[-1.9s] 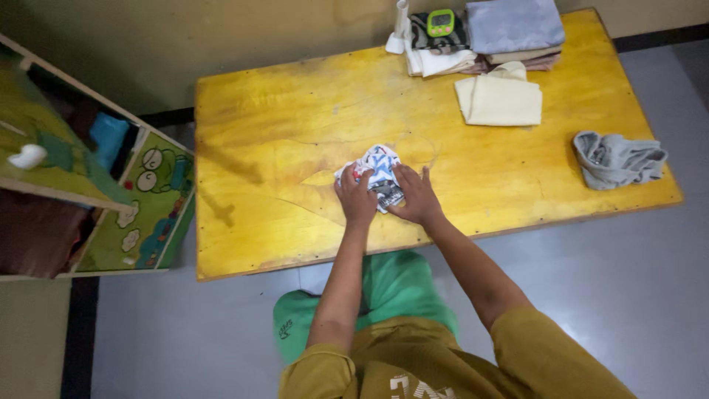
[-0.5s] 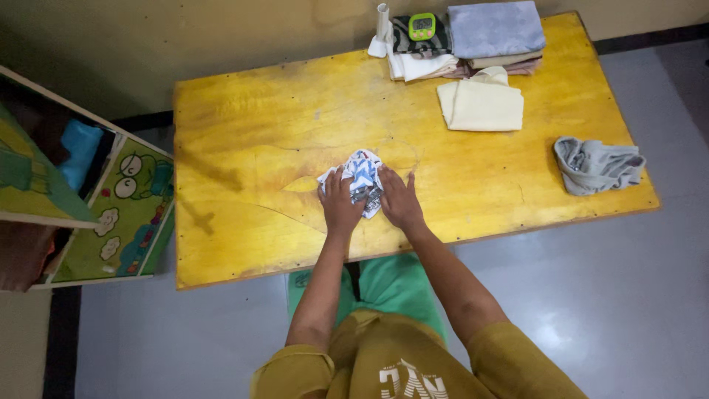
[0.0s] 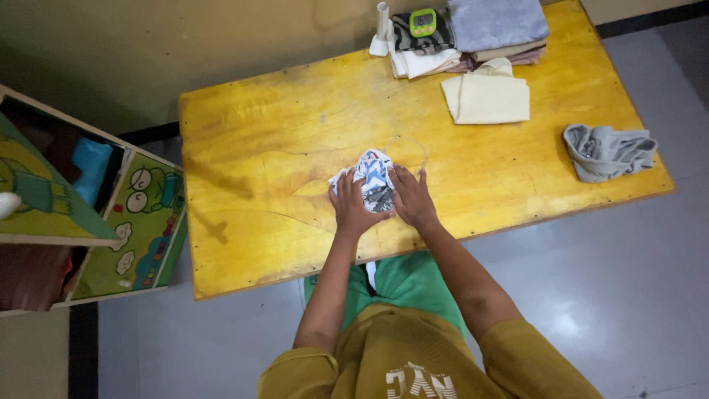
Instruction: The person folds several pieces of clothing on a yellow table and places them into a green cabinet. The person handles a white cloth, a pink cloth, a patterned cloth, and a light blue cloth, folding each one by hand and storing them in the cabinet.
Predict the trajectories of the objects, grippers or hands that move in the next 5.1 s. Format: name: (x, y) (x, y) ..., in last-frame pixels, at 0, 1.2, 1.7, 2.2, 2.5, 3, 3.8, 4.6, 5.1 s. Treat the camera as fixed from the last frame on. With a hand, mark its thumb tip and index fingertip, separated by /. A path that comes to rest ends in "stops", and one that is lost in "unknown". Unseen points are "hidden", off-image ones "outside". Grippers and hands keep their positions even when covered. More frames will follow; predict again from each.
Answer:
white and blue patterned cloth: (368, 181) (372, 169) (374, 171) (363, 174) (365, 165) (370, 172) (371, 171) (368, 175) (367, 178)
left hand: (391, 214)/(364, 180) (395, 190)/(379, 153) (399, 188)/(381, 153) (380, 195)/(369, 160) (386, 180)/(373, 146) (373, 189)/(387, 166) (385, 183)/(384, 171) (383, 183)/(376, 162) (383, 182)/(363, 154)
right hand: (394, 195)/(391, 169) (394, 190)/(396, 167) (403, 183)/(404, 160) (407, 179)/(408, 158) (406, 179)/(408, 158) (405, 179)/(407, 157) (405, 178)/(407, 157) (415, 169)/(413, 162) outside/(452, 379)

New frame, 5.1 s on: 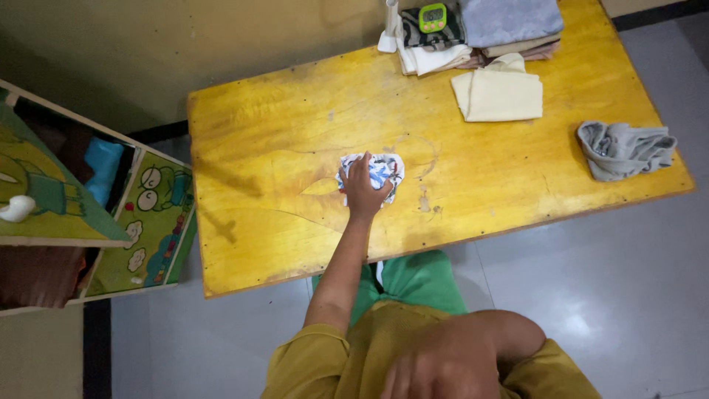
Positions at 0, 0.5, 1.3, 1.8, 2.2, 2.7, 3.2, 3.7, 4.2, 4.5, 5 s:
white and blue patterned cloth: (372, 176) (371, 175) (374, 175) (371, 172) (371, 171) (367, 172) (366, 173) (364, 166) (366, 166) (363, 165) (360, 166)
left hand: (389, 180)/(368, 153) (387, 180)/(369, 154) (389, 178)/(371, 153) (387, 174)/(372, 149) (383, 172)/(381, 160) (383, 174)/(380, 165) (391, 187)/(380, 168) (384, 174)/(376, 159) stops
right hand: outside/(456, 389) outside/(451, 389) outside (397, 178)/(400, 154) (395, 179)/(399, 156) (399, 175)/(400, 156) (405, 171)/(410, 151) (406, 170)/(410, 151) (404, 169)/(410, 147) (392, 179)/(388, 153) (395, 175)/(393, 153)

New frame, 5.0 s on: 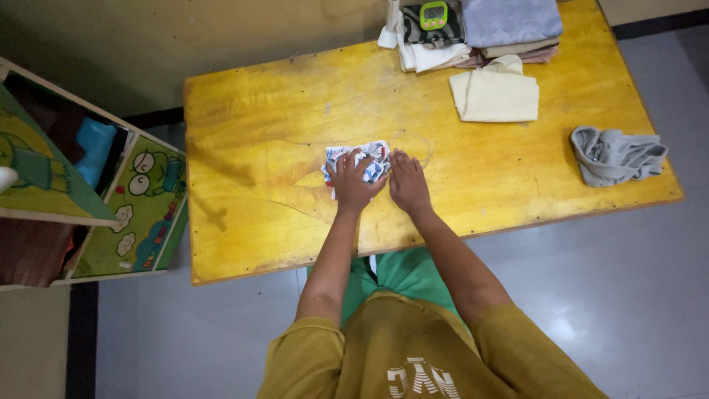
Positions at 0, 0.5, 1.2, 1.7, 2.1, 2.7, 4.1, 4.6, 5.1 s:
white and blue patterned cloth: (358, 165) (360, 163) (356, 171) (356, 172) (356, 177) (352, 179) (209, 269) (37, 334) outside
left hand: (386, 178)/(373, 160) (382, 174)/(358, 145) (376, 190)/(367, 162) (376, 192)/(365, 165) (377, 192)/(363, 166) (376, 193)/(360, 165) (233, 271)/(204, 259) (80, 329)/(21, 344) outside
right hand: (392, 176)/(392, 154) (392, 180)/(387, 154) (390, 177)/(390, 156) (389, 177)/(389, 157) (388, 179)/(388, 157) (384, 181)/(385, 160) (252, 255)/(248, 227) (96, 319)/(61, 295) outside

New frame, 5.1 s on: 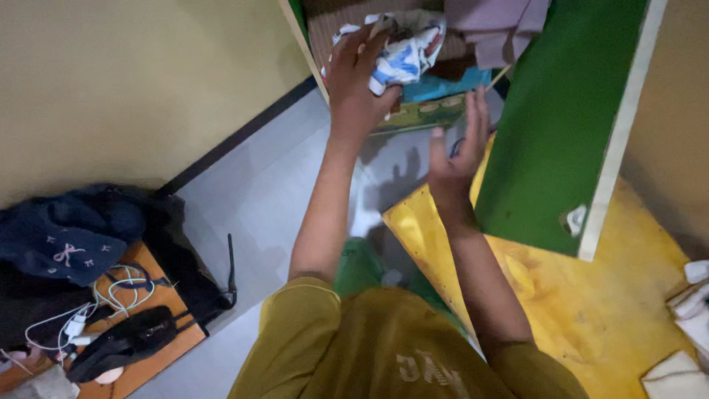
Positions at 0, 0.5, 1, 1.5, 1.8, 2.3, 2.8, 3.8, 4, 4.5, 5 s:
white and blue patterned cloth: (393, 50) outside (382, 14) (380, 13) (379, 15) outside outside (374, 37) (374, 37) hidden hidden
left hand: (395, 86)/(386, 34) (412, 6)/outside outside (365, 11)/(361, 12) (358, 15)/outside (388, 24)/outside (385, 19)/outside (391, 92)/(369, 58) (399, 127)/(379, 95) (501, 257)/(505, 226) (601, 347)/(616, 317)
right hand: (439, 133)/(467, 93) (429, 44)/(461, 3) outside outside (381, 12)/outside (402, 14)/outside (397, 28)/outside (416, 115)/(436, 83) (418, 163)/(432, 138) (554, 318)/(576, 308) outside

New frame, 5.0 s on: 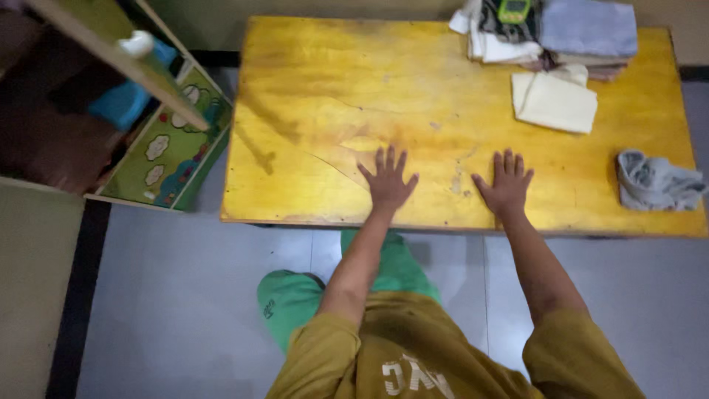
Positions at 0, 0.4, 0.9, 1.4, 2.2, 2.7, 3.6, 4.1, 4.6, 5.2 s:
left hand: (417, 174)/(403, 148) (418, 164)/(405, 139) (421, 151)/(404, 128) (524, 131)/(535, 100) (526, 115)/(539, 91) (527, 112)/(541, 92) (562, 80)/(567, 60) (568, 67)/(579, 52) (563, 61)/(575, 47) (607, 33)/outside
right hand: (475, 175)/(500, 150) (475, 168)/(500, 144) (487, 156)/(507, 137) (500, 158)/(521, 141) (524, 142)/(549, 130) (527, 142)/(552, 131) (531, 143)/(561, 128) (586, 63)/(609, 41) (576, 55)/(608, 29) (575, 57)/(605, 32)

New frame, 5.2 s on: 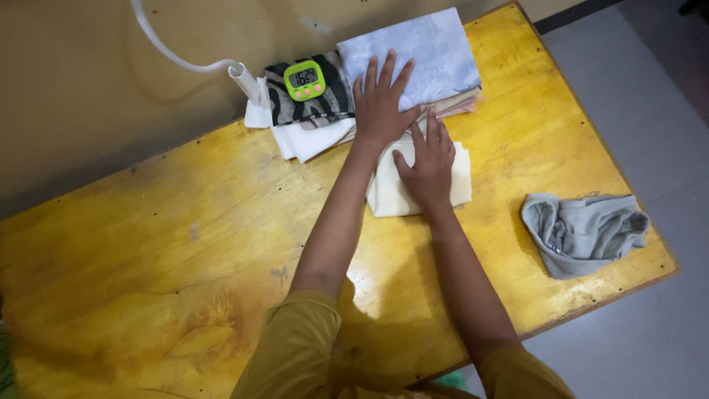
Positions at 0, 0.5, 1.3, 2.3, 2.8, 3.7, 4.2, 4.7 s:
light blue folded cloth: (411, 60) (407, 61) (363, 178) (288, 249) (290, 235) (337, 202) (344, 196) (345, 193)
left hand: (423, 108)/(412, 59) (406, 100)/(413, 67) (336, 204)/(333, 190) (243, 336)/(229, 302) (243, 290)/(226, 266) (287, 242)/(284, 223) stops
right hand: (396, 155)/(413, 119) (396, 157)/(412, 121) (416, 160)/(425, 126) (276, 344)/(274, 320) (252, 301)/(247, 269) (285, 276)/(284, 241) outside outside

